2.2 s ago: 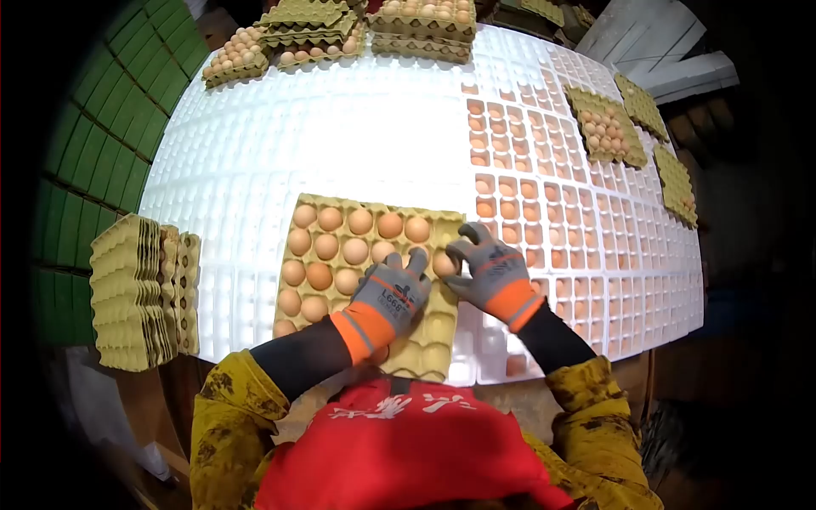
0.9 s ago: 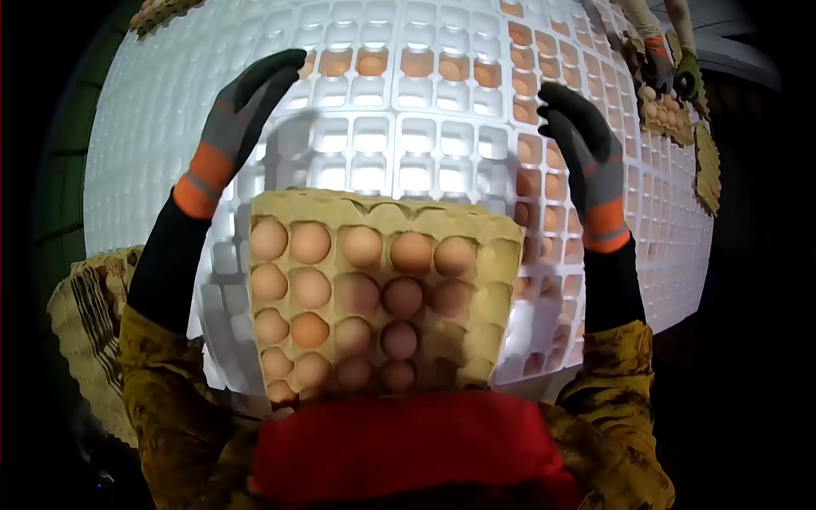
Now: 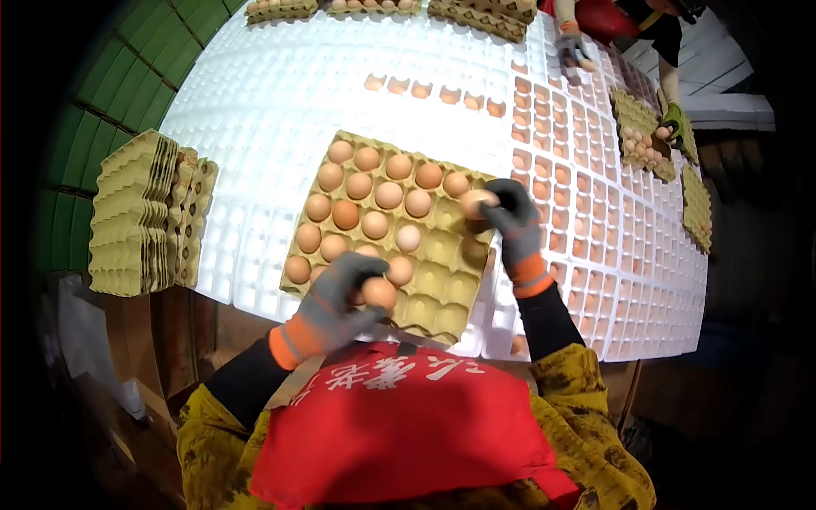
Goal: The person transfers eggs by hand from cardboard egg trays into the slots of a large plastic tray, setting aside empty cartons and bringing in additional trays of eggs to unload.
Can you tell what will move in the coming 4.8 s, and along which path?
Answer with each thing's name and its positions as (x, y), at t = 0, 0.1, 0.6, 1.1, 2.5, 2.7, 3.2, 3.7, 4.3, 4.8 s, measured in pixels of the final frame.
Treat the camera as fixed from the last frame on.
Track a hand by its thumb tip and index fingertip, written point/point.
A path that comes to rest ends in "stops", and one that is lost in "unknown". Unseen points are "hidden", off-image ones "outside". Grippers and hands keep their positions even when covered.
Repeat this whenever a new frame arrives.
handful of brown eggs: (377, 292) (355, 282) (366, 248) (401, 225) (391, 103) stops
handful of brown eggs: (477, 204) (510, 189) (504, 183) (417, 172) (468, 118) stops
handful of brown eggs: hidden hidden hidden hidden hidden hidden (387, 189) (318, 180) (289, 188) (371, 155)
handful of brown eggs: hidden hidden hidden hidden hidden hidden (426, 173) (398, 166) (361, 159) (499, 126)
left hand: (379, 303)/(381, 270) (352, 287)/(363, 256) (379, 252)/(394, 218) (408, 245)/(409, 224) (389, 83)/(389, 73) (373, 89)/(384, 75) (378, 195)/(390, 168) (336, 175)/(343, 158) (288, 169)/(311, 151) (362, 162)/(370, 134)
right hand: (484, 204)/(486, 190) (533, 182)/(522, 168) (513, 180)/(498, 155) (429, 205)/(417, 193) (497, 115)/(500, 100) (502, 133)/(503, 118) (432, 178)/(429, 147) (390, 180)/(405, 149) (362, 188)/(350, 183) (490, 118)/(494, 109)

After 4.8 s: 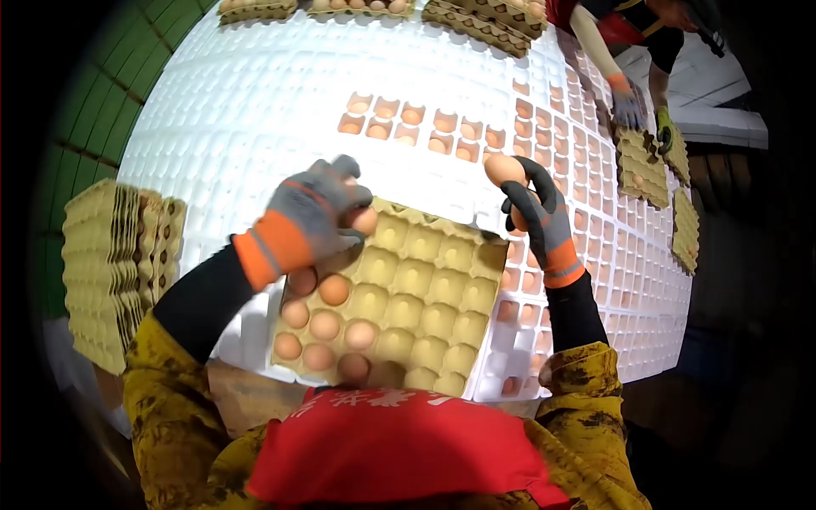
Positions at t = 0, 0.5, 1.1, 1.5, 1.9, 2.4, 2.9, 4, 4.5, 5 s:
handful of brown eggs: (361, 217) (393, 166) (373, 164) stops
handful of brown eggs: (509, 181) (448, 176) (463, 181) stops
handful of brown eggs: hidden hidden hidden hidden (316, 360) (336, 397) (305, 335) (397, 188) (369, 182) hidden
handful of brown eggs: hidden hidden hidden (321, 210) (359, 199) (370, 302) (359, 338) (442, 198) (460, 202) (451, 208)
left hand: (352, 234)/(361, 198) (392, 173)/(397, 155) (345, 145)/(359, 130) (244, 242)/(250, 220) (318, 381)/(326, 360) (352, 413)/(347, 386) (306, 360)/(313, 328) (388, 194)/(398, 180) (351, 170)/(363, 165) (261, 278)/(264, 254)
right hand: (506, 186)/(507, 165) (448, 176)/(453, 161) (500, 184)/(499, 168) (418, 224)/(403, 190) (378, 204)/(353, 177) (374, 304)/(351, 279) (368, 352)/(352, 341) (452, 211)/(444, 195) (482, 210)/(473, 189) (364, 257)/(335, 232)

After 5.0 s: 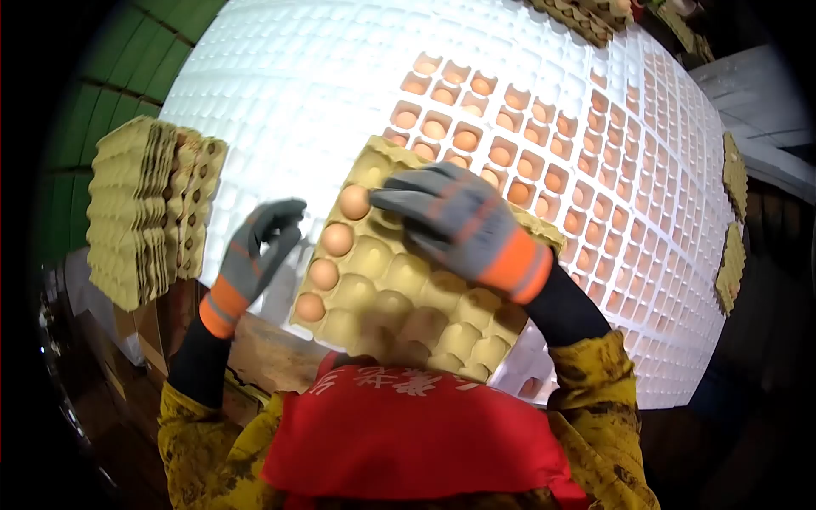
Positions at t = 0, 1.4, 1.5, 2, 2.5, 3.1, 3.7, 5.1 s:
cardboard egg tray: (421, 268) (421, 268) (421, 268) (421, 268) (421, 268) (421, 268) (421, 268) (114, 214)
pair of brown eggs: (345, 221) (572, 273) (557, 247) (559, 286) hidden hidden hidden hidden
pair of brown eggs: (316, 291) (324, 276) (333, 278) (329, 289) (335, 315) (548, 388) (557, 349) hidden
left hand: (291, 232)/(299, 207) (326, 280)/(342, 254) (341, 272)/(357, 250) (316, 300)/(346, 270) (350, 336)/(347, 298) (521, 409)/(564, 392) (324, 294)/(295, 251) (120, 286)/(107, 290)
right hand: (410, 229)/(381, 195) (563, 273)/(580, 260) (549, 253)/(566, 239) (582, 286)/(593, 267) (520, 381)/(513, 332) (555, 398)/(567, 372) (549, 362)/(569, 346) (106, 164)/(108, 129)

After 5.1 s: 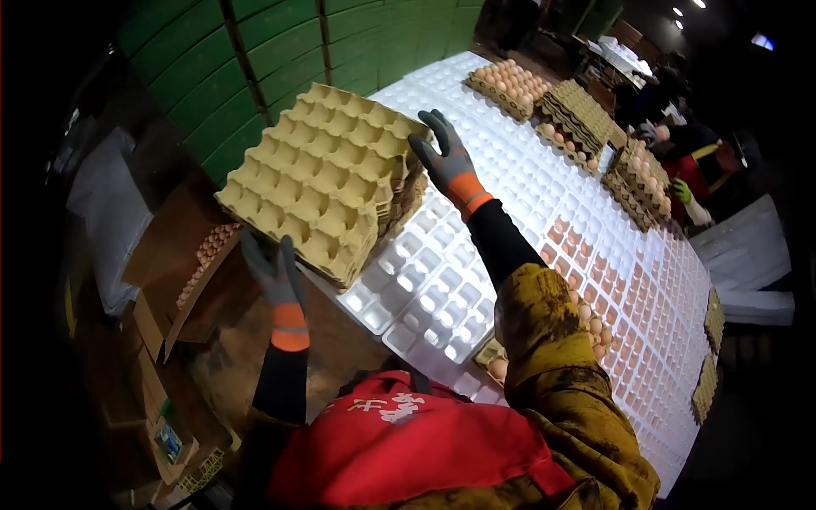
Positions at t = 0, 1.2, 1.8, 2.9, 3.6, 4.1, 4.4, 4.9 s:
cardboard egg tray: (325, 176) (348, 180) stops
cardboard egg tray: (561, 338) (600, 386) (631, 433) stops
handful of brown eggs: hidden hidden hidden (615, 457) (625, 441) (549, 297) (541, 293) (545, 299)
handful of brown eggs: hidden hidden hidden (624, 451) (643, 438) (579, 329) (565, 316) (573, 326)
left hand: (279, 242)/(243, 231) (585, 367)/(577, 352) (618, 431)/(619, 412) (619, 466)/(626, 452) (631, 447)/(631, 437) (554, 307)/(552, 290) (542, 295)/(545, 282) (535, 277)/(543, 268)
right hand: (411, 141)/(422, 115) (620, 411)/(619, 402) (652, 448)/(652, 445) (627, 461)/(637, 448) (643, 447)/(652, 433) (581, 338)/(592, 324) (573, 323)/(577, 312) (605, 349)/(614, 336)

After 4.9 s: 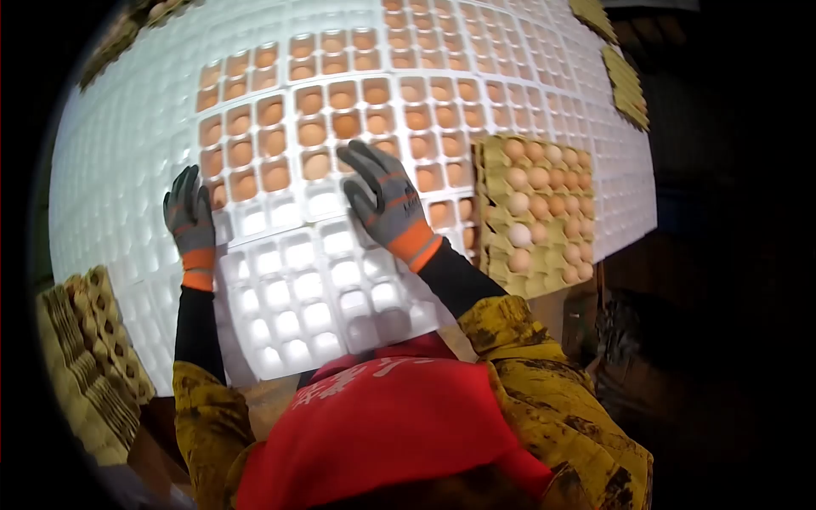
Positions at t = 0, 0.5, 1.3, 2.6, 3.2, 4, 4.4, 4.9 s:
handful of brown eggs: hidden (525, 243) (516, 220) (177, 225) (187, 228) stops
handful of brown eggs: hidden (529, 225) (577, 201) (344, 183) (354, 190) stops
handful of brown eggs: hidden hidden hidden hidden hidden (582, 262) (575, 250) (568, 207)
handful of brown eggs: hidden hidden hidden hidden hidden (604, 266) (595, 247) (584, 221)
left hand: (201, 190)/(197, 169) (525, 282)/(532, 259) (525, 211)/(519, 186) (187, 231)/(176, 207) (262, 213)/(249, 189) (588, 265)/(580, 248) (579, 269)/(584, 253) (577, 230)/(578, 222)
right hand: (354, 185)/(349, 152) (545, 249)/(544, 224) (595, 216)/(590, 193) (329, 179)/(324, 161) (553, 267)/(563, 240) (630, 268)/(618, 255) (607, 258)/(606, 241) (591, 240)/(598, 217)

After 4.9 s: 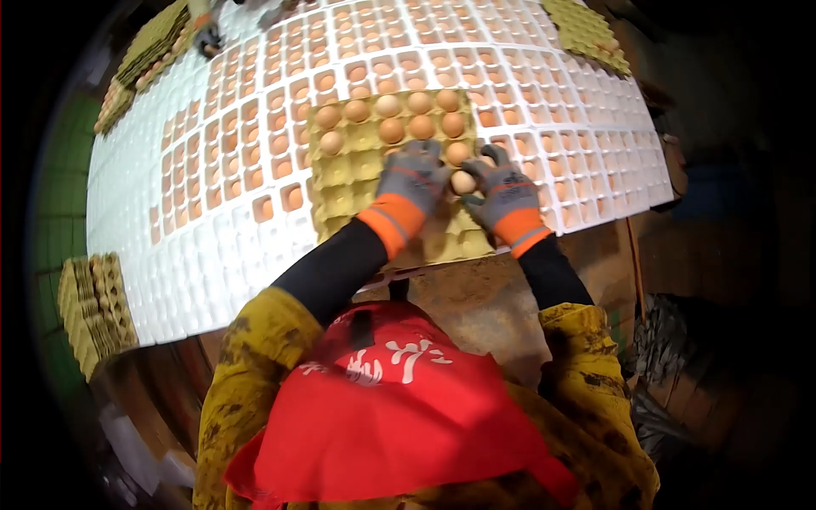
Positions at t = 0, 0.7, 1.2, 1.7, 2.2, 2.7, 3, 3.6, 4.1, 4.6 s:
handful of brown eggs: (418, 159) (171, 268) (176, 250) stops
handful of brown eggs: (469, 176) (230, 244) (218, 227) (234, 224) stops
handful of brown eggs: hidden hidden hidden hidden (384, 154) (433, 133) (423, 114) (423, 97) (208, 244) (200, 268)
handful of brown eggs: hidden hidden hidden hidden (452, 150) (457, 123) (475, 109) (460, 91) (296, 199) (241, 248)
left hand: (433, 186)/(437, 176) (157, 257)/(172, 253) (179, 255)/(172, 245) (165, 248)/(162, 235) (386, 182)/(389, 151) (438, 159)/(435, 150) (426, 142)/(424, 121) (440, 122)/(439, 108) (194, 239)/(220, 232) (209, 278)/(197, 263)
right hand: (467, 198)/(470, 163) (206, 264)/(215, 237) (204, 242)/(202, 224) (220, 221)/(209, 199) (455, 174)/(445, 140) (461, 143)/(453, 112) (482, 117)/(481, 107) (452, 115)/(454, 86) (298, 213)/(289, 200) (240, 266)/(243, 240)

